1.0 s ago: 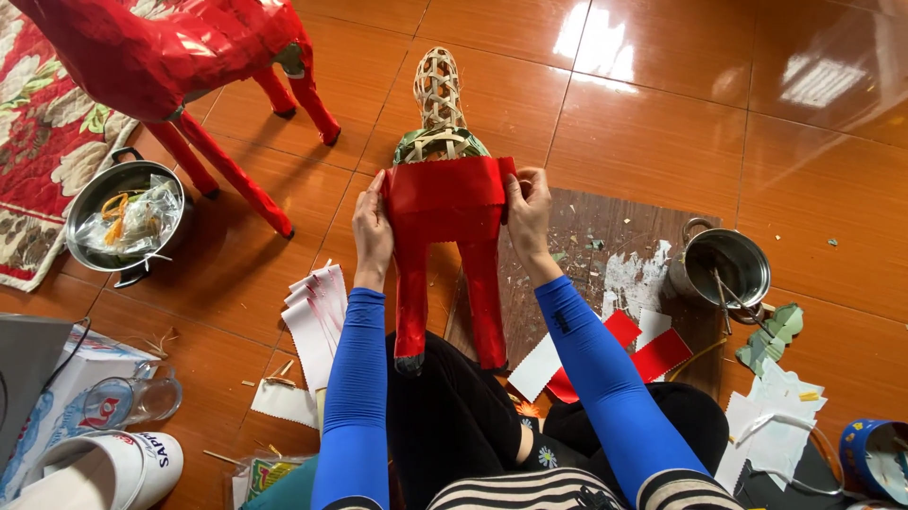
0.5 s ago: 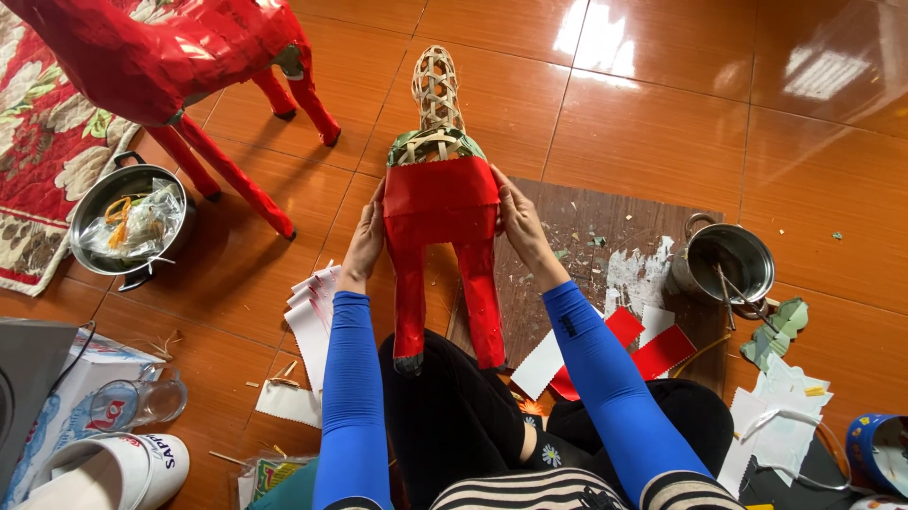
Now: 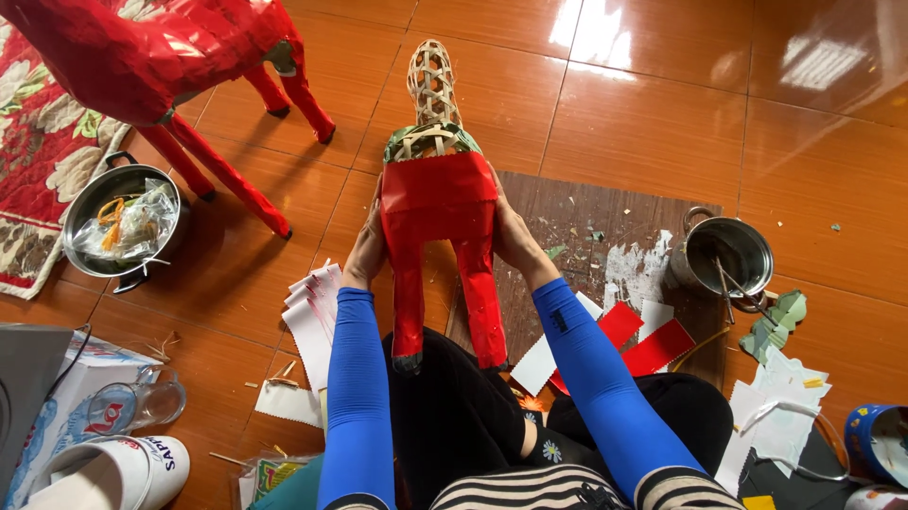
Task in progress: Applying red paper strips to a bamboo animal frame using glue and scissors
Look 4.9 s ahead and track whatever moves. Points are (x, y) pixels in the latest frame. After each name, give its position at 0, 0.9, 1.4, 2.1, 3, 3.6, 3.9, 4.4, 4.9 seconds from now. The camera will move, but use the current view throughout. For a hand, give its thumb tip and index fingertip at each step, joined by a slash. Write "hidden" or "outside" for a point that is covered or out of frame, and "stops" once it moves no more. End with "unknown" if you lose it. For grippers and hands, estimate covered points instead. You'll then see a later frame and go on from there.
red paper strip with white back: (536, 364) (568, 327) (579, 336) (565, 322) (546, 315) (537, 322) stops
red paper strip: (438, 181) (462, 167) stops
thin glue spreading stick: (725, 290) (725, 290) (725, 290) (718, 284) (603, 304) (560, 315) (554, 385) (583, 353) (552, 286)
left hand: (378, 195)/(392, 174) (508, 413)/(530, 398) (557, 360)/(538, 338) (547, 346)/(537, 324) (541, 338)/(535, 330) (530, 348)/(514, 348) (526, 347)/(522, 352) stops
right hand: (495, 178)/(490, 168) (560, 362)/(556, 338) (614, 312)/(615, 298) (717, 313)/(717, 298) (624, 339)/(619, 330) (581, 356)/(571, 332) (585, 429)/(574, 411) (601, 397)/(594, 382) (562, 321)/(554, 304)

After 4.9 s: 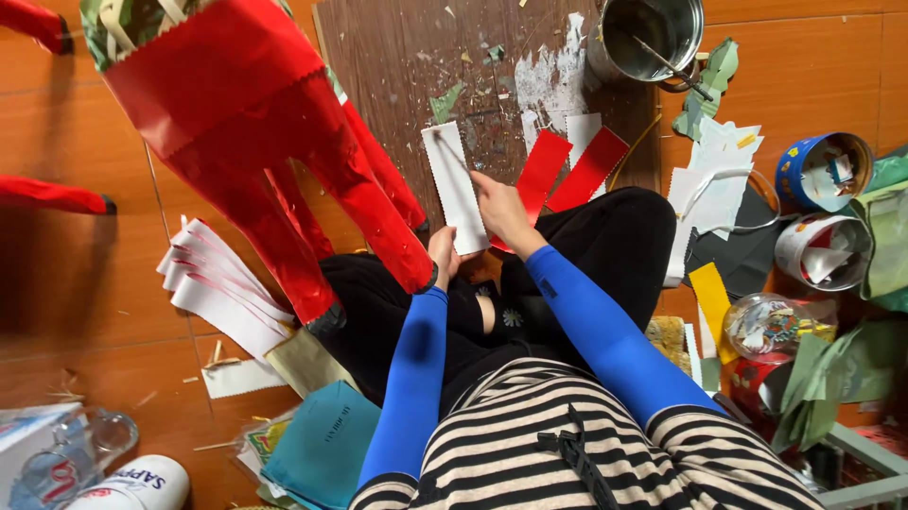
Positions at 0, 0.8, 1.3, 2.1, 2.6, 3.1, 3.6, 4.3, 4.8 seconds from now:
red paper strip with white back: (455, 188) (455, 175) (450, 188) (450, 181) (479, 188) (439, 201) (225, 68) (203, 16) (213, 15)
thin glue spreading stick: (458, 157) (482, 156) (599, 77) (656, 62) stops
left hand: (456, 222)/(454, 223) (453, 241)/(465, 224) (453, 246)/(459, 233) (457, 239)/(455, 235) (478, 223)/(480, 218) (393, 257)/(383, 254) (125, 173)/(27, 142) (110, 91)/(75, 21) (141, 88)/(127, 27)
right hand: (483, 193)/(468, 175) (504, 198)/(490, 173) (583, 107)/(578, 104) (637, 157)/(608, 151) (532, 207)/(535, 160) (503, 174)/(484, 157) outside outside outside

